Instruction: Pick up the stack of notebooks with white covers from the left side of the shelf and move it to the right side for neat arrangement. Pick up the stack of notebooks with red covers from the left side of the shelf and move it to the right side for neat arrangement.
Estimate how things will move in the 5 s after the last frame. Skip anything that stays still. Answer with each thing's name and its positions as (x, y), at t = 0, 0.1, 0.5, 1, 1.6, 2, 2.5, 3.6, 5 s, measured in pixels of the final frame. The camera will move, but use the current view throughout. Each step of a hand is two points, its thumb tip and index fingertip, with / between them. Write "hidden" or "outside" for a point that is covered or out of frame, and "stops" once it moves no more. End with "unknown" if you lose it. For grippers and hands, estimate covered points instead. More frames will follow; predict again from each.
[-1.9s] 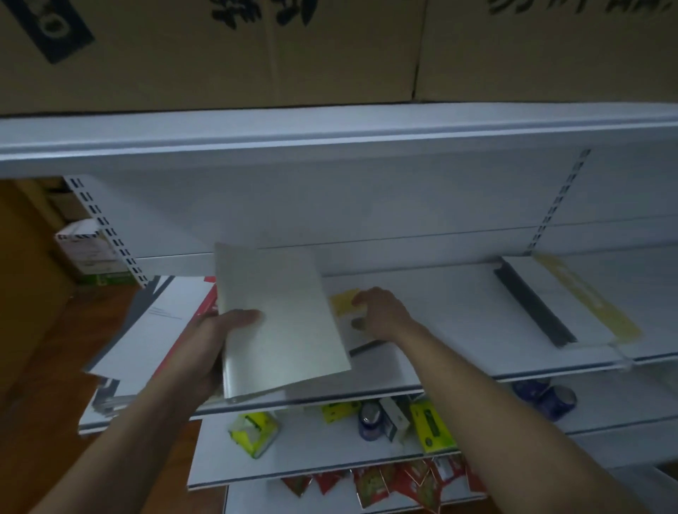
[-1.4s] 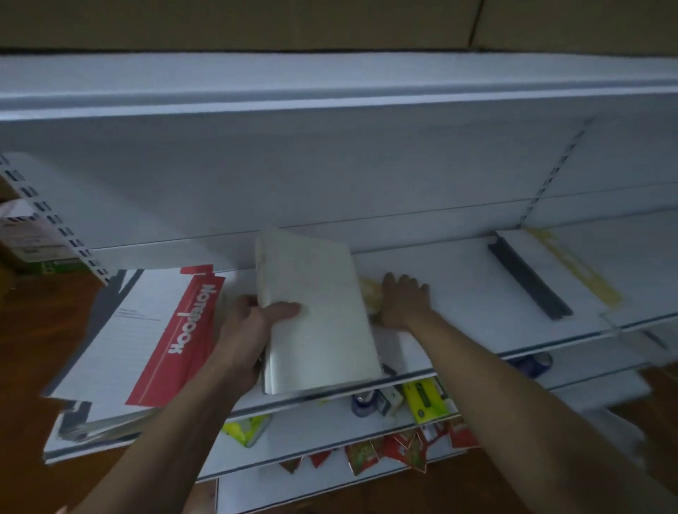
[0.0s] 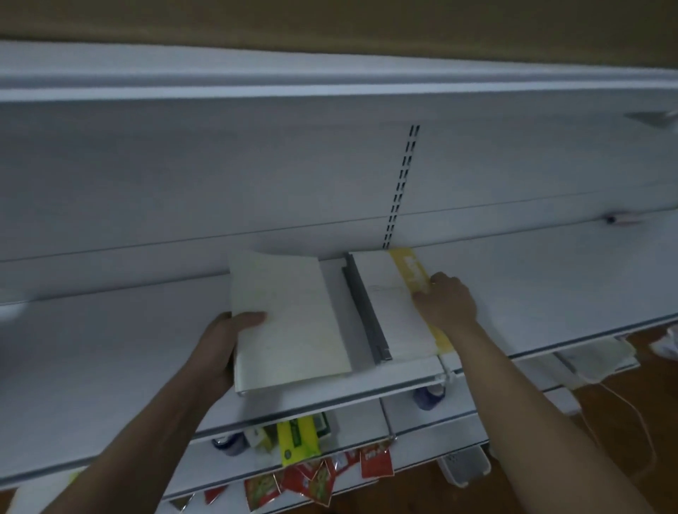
stack of plain white notebooks: (288, 320) (287, 319) (291, 293) (306, 311) (312, 313) (314, 311) (308, 305) stops
stack of red-striped notebooks: outside outside outside outside outside outside outside outside (32, 386)
left hand: (270, 317)/(274, 312) (270, 317)/(274, 308) (267, 294)/(274, 288) (289, 304)/(284, 312) (282, 318)/(278, 317) (276, 324)/(278, 319) (158, 335)/(131, 304) outside outside
right hand: (419, 292)/(435, 285) (412, 282)/(429, 269) (325, 267)/(314, 275) (322, 302)/(327, 311) (375, 287)/(380, 270) (380, 294)/(379, 279) (229, 297)/(249, 239) outside outside

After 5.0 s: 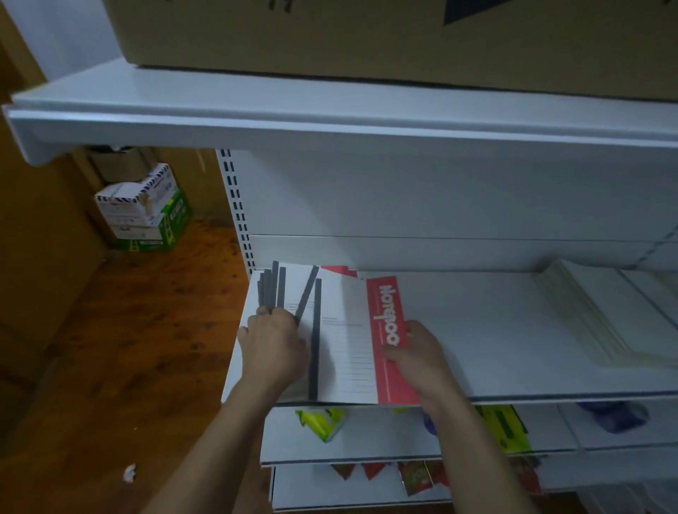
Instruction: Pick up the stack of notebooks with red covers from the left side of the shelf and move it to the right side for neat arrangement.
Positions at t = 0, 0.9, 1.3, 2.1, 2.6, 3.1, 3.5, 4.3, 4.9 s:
stack of red-striped notebooks: (344, 337) (341, 320) (358, 319) (362, 329) (367, 317) (366, 325) (393, 306) (371, 315) (396, 306)
left hand: (297, 333)/(291, 321) (310, 325)/(314, 294) (290, 325)/(275, 293) (300, 328)/(298, 320) (301, 299)/(314, 292) (311, 313)/(323, 307) (295, 341)/(266, 315) (303, 316)/(287, 322) (257, 295)/(259, 293)
right hand: (381, 350)/(384, 332) (361, 323)/(363, 300) (379, 314)/(383, 296) (378, 332)/(378, 320) (389, 326)/(387, 303) (382, 325)/(376, 300) (408, 305)/(402, 302) (388, 311)/(386, 298) (416, 305)/(412, 298)

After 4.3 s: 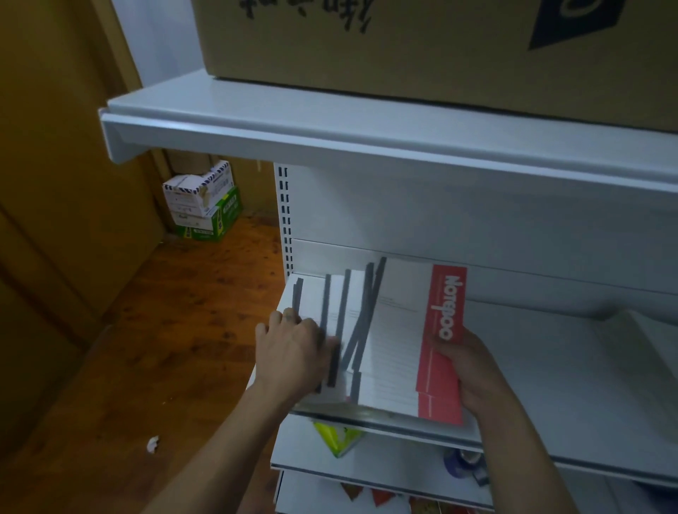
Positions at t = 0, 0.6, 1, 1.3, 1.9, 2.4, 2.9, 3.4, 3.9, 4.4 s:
stack of red-striped notebooks: (403, 339) (431, 335) (412, 342) (437, 336) (420, 344) (413, 346) (432, 335) (422, 340) (433, 342) (415, 341)
left hand: (333, 329)/(317, 331) (291, 301)/(294, 299) (323, 305)/(333, 306) (340, 322)/(332, 303) (318, 333)/(312, 307) (301, 334)/(289, 316) (340, 314)/(340, 314) (300, 311)/(291, 300) (319, 345)/(285, 329) (326, 304)/(330, 302)
right hand: (422, 338)/(421, 323) (454, 337)/(449, 328) (435, 349)/(428, 339) (459, 339)/(457, 323) (438, 343)/(438, 332) (432, 344)/(424, 343) (461, 325)/(446, 333) (441, 336)/(430, 340) (453, 332)/(446, 332) (441, 335)/(430, 339)

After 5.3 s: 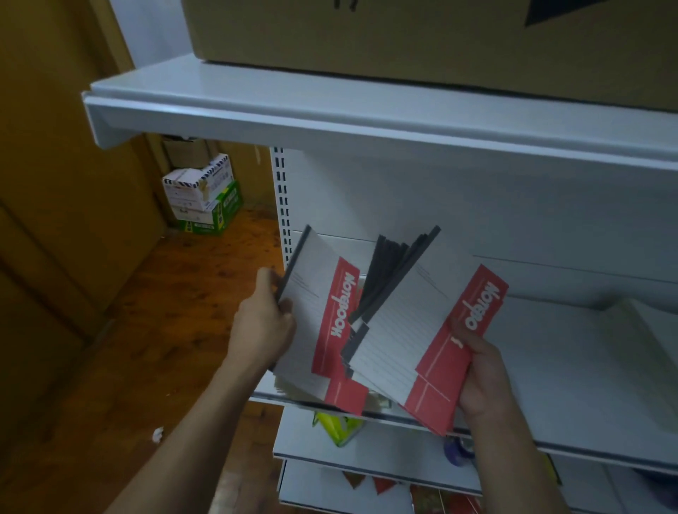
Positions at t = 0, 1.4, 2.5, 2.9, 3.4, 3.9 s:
stack of red-striped notebooks: (418, 329) (400, 331) (363, 300) (372, 302) (418, 332) (505, 369)
left hand: (289, 299)/(282, 280) (311, 308)/(316, 283) (359, 317)/(335, 277) (361, 314)/(340, 279) (396, 299)/(397, 301) (486, 338)/(486, 346)
right hand: (444, 321)/(436, 322) (425, 325)/(420, 325) (373, 323)/(392, 288) (371, 318)/(390, 296) (433, 317)/(448, 303) (539, 395)/(537, 379)

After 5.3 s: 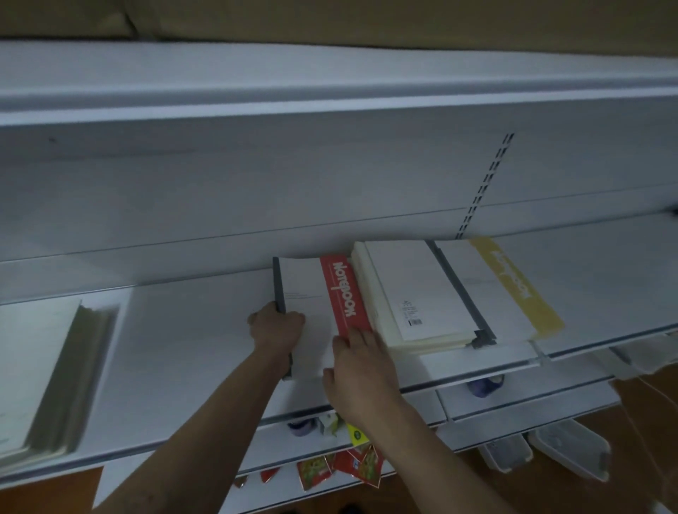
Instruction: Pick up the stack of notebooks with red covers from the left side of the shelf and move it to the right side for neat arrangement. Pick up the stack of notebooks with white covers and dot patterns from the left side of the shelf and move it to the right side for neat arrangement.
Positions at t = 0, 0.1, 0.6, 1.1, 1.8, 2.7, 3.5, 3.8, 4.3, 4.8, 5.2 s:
stack of white dot-patterned notebooks: (37, 373) (37, 373) (37, 373) (37, 373) (37, 373) (54, 366) (110, 384) (124, 356) (88, 345) (174, 312) (119, 340)
left hand: (302, 315)/(300, 311) (306, 315)/(294, 315) (290, 339)/(296, 309) (302, 323)/(299, 305) (50, 398)/(6, 364) outside outside outside outside outside outside
right hand: (326, 361)/(334, 335) (326, 360)/(334, 331) (324, 405)/(340, 374) (323, 371)/(334, 345) (165, 350)/(189, 277) outside/(50, 367) (44, 397)/(59, 397) (51, 365)/(58, 354) (13, 364)/(25, 353) (78, 329)/(96, 320) (16, 358)/(25, 352)

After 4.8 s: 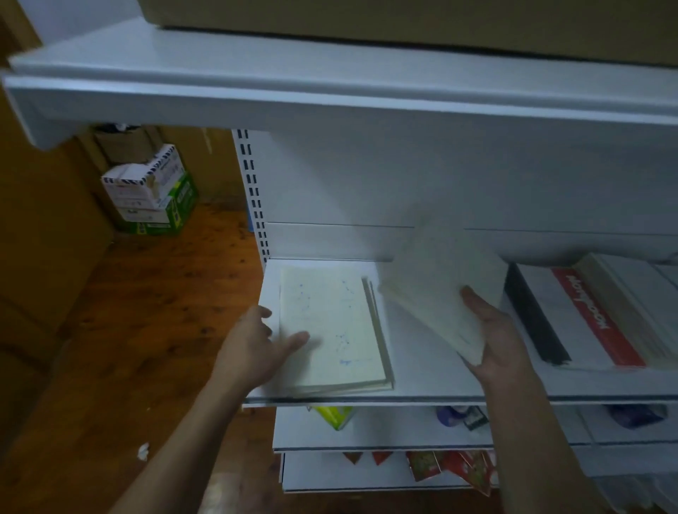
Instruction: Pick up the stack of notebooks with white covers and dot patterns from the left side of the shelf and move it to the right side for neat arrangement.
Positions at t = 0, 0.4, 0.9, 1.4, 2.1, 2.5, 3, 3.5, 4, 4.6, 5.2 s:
stack of white dot-patterned notebooks: (445, 288) (390, 304) (402, 301) (412, 301) (369, 301) (396, 299) (399, 307) (379, 293) (409, 306) (377, 283) (409, 308)
left hand: (306, 333)/(271, 315) (265, 311)/(259, 292) (311, 310)/(296, 300) (300, 333)/(268, 330) (300, 284)/(300, 287) (344, 282)/(372, 306) (279, 325)/(265, 305) (327, 281)/(347, 287) (295, 333)/(272, 321) (324, 268)/(332, 272) (303, 342)/(278, 333)
right hand: (458, 287)/(442, 284) (411, 302)/(397, 299) (425, 297)/(414, 293) (429, 299)/(412, 297) (398, 309)/(377, 305) (423, 305)/(408, 307) (429, 308)/(414, 304) (416, 294)/(401, 294) (439, 303)/(424, 299) (406, 289)/(391, 287) (430, 309)/(416, 302)

